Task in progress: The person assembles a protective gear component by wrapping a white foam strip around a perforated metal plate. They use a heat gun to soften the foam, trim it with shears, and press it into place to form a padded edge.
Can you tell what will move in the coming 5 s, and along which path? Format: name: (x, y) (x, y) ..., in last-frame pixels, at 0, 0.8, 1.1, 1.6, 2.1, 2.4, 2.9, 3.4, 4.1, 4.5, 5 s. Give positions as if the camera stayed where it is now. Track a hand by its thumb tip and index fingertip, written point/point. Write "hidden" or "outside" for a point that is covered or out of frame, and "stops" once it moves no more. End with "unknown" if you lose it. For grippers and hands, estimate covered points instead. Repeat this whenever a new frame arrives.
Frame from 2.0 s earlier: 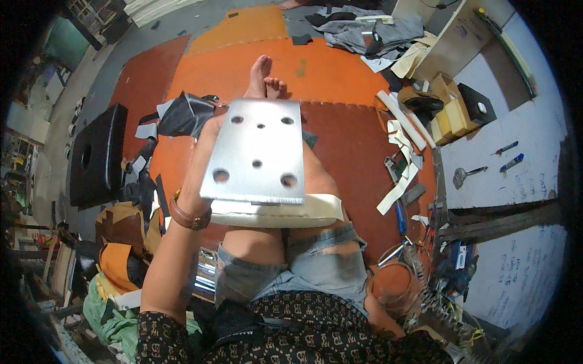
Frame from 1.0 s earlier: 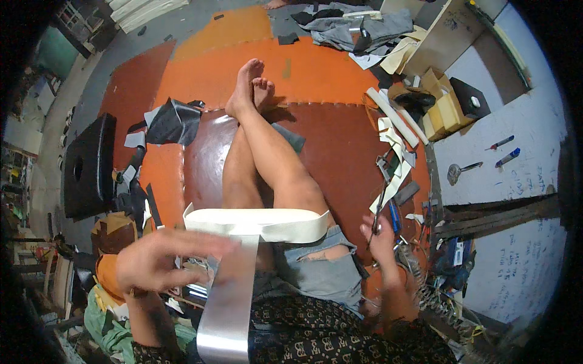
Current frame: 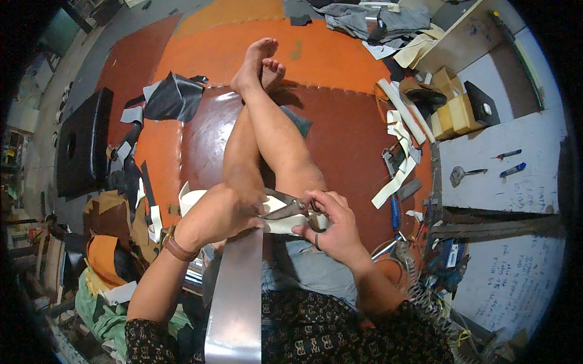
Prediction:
large metal shears: (293, 207) (273, 189) (273, 185) (273, 184) (275, 183) (276, 182) (280, 183) (277, 183) (277, 181) (318, 185) (323, 182)
left hand: (257, 226)/(258, 213) (262, 219)/(256, 204) (262, 216)/(254, 196) (261, 216)/(256, 203) (230, 225)/(230, 199) (213, 223)/(214, 208) (209, 207)/(198, 204) (224, 239)/(245, 219) (241, 233)/(264, 216) (269, 220)/(278, 208) (210, 256)/(221, 227)
right hand: (295, 228)/(306, 194) (281, 215)/(290, 186) (279, 213)/(287, 185) (278, 215)/(281, 193) (277, 217)/(279, 193) (280, 216)/(281, 192) (282, 216)/(284, 192) (281, 216)/(283, 192) (281, 212)/(280, 190) (323, 219)/(325, 182) (311, 209)/(317, 176)

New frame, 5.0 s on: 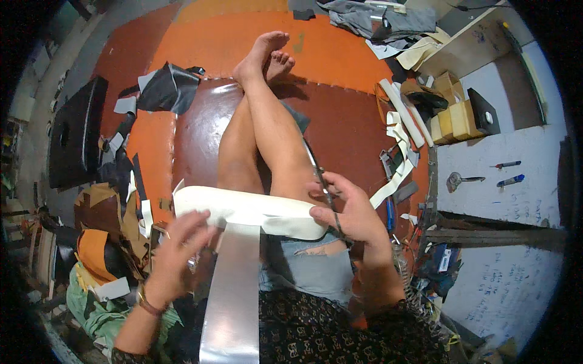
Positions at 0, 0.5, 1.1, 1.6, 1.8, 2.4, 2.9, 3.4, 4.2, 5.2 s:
white padded armrest with curved metal bracket: (242, 237) (238, 245) (250, 250) (256, 266) (258, 265) (260, 260) (259, 247) (264, 242) stops
large metal shears: (322, 184) (308, 195) (337, 228) (337, 234) (337, 236) (337, 237) (340, 240) stops
left hand: (202, 257)/(215, 228) (210, 266)/(215, 242) (250, 226)/(261, 214) (279, 231)/(280, 225) (289, 229)/(287, 222) (289, 224)/(286, 220) (293, 210)/(294, 208) (290, 222)/(293, 215) (283, 228)/(288, 220) (290, 222)/(283, 219)
right hand: (309, 211)/(316, 177) (299, 231)/(303, 196) (348, 257)/(355, 211) (353, 258)/(352, 217) (352, 259)/(352, 218) (345, 264)/(352, 227) (348, 270)/(351, 241) (349, 269)/(352, 247) (356, 274)/(357, 247) (352, 272)/(358, 245)

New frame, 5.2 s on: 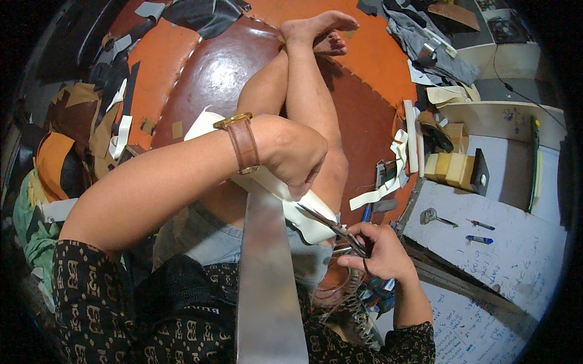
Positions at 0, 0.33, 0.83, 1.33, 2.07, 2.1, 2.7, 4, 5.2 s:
white padded armrest with curved metal bracket: (265, 206) (264, 203) (265, 201) (265, 201) (266, 203) (266, 203) (266, 207) (279, 211) (278, 208)
left hand: (300, 193)/(291, 187) (299, 193)/(291, 188) (304, 183)/(299, 180) (305, 182)/(298, 179) (303, 189)/(297, 183) (303, 189)/(297, 182) (301, 207)/(297, 191) (309, 198)/(312, 194) (311, 199)/(314, 193)
right hand: (337, 263)/(347, 239) (335, 263)/(345, 241) (335, 262)/(344, 242) (334, 262)/(342, 243) (333, 263)/(339, 244) (333, 263)/(339, 244) (334, 262)/(342, 239) (329, 258)/(337, 231) (324, 255)/(342, 233)

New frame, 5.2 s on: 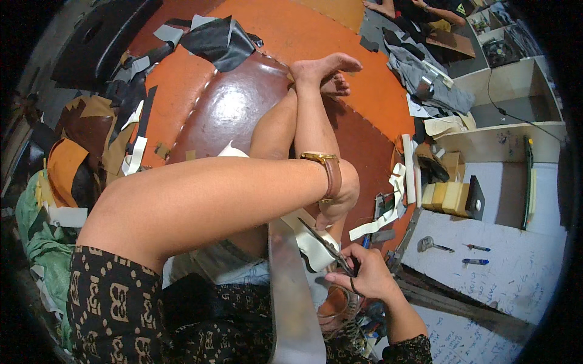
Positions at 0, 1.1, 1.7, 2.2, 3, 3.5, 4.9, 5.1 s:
white padded armrest with curved metal bracket: (284, 237) (281, 234) (281, 235) (282, 233) (286, 236) (286, 235) (297, 235) (298, 232)
left hand: (315, 229)/(317, 223) (318, 234)/(324, 213) (320, 227)/(318, 214) (321, 224)/(323, 211) (324, 225)/(327, 212) (328, 221)/(328, 209) (338, 223)/(341, 207) (338, 220)/(343, 205)
right hand: (325, 279)/(342, 260) (323, 278)/(340, 257) (322, 277)/(340, 257) (322, 278)/(340, 257) (320, 276)/(339, 254) (320, 275)/(339, 253) (319, 274)/(337, 248) (318, 271)/(336, 244)

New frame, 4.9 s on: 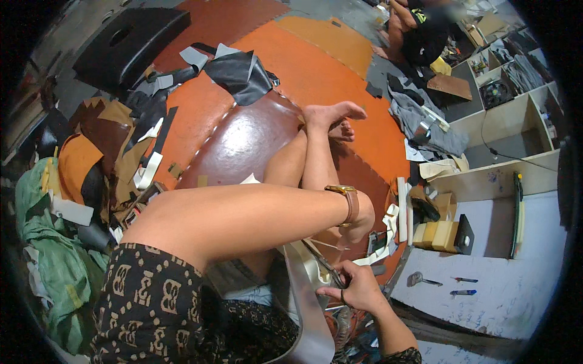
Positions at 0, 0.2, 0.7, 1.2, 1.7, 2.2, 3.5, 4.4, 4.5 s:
white padded armrest with curved metal bracket: (299, 258) (300, 256) (303, 250) (302, 250) (300, 248) (300, 248) (296, 248) (291, 248) (290, 248)
large metal shears: (328, 266) (327, 263) (321, 266) (321, 263) (320, 262) (318, 260) (318, 251) (314, 240) (313, 240)
left hand: (337, 250)/(339, 236) (337, 247)/(341, 235) (340, 244)/(346, 228) (341, 242)/(346, 226) (343, 241)/(346, 225) (346, 239)/(349, 223) (352, 236)/(355, 221) (364, 223)/(363, 212) (365, 223)/(364, 210)
right hand: (317, 294)/(333, 273) (316, 291)/(332, 269) (316, 286)/(332, 263) (314, 283)/(329, 260) (310, 281)/(324, 256) (309, 278)/(323, 255) (303, 272)/(320, 255) (303, 265)/(315, 247) (304, 263)/(315, 247)

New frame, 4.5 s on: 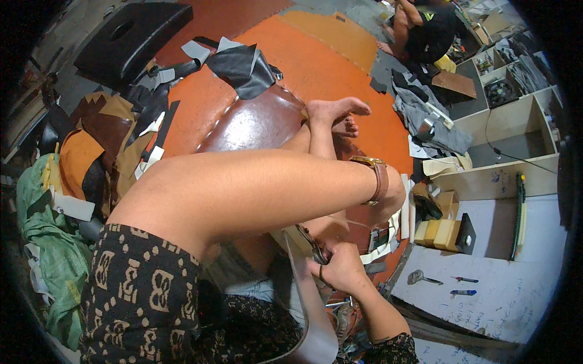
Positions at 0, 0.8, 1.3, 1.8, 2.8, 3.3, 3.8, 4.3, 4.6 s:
white padded armrest with curved metal bracket: (291, 248) (291, 246) (291, 244) (293, 253) (309, 245) (309, 245) (311, 253) (308, 254) (305, 299)
large metal shears: (315, 248) (315, 241) (313, 237) (310, 237) (349, 253) (352, 261) stops
left hand: (368, 224)/(367, 211) (376, 219)/(376, 205) (378, 216)/(378, 203) (415, 226)/(411, 206) (361, 337)/(378, 332) (242, 229)/(232, 218) (276, 224)/(235, 166) (274, 227)/(242, 169) (284, 236)/(255, 165)
right hand: (306, 263)/(317, 247) (306, 253)/(311, 232) (302, 245)/(310, 229) (298, 241)/(304, 226) (338, 254)/(348, 253) (336, 251)/(343, 242) (289, 238)/(300, 218) (290, 248)/(295, 221) (280, 268)/(283, 234)

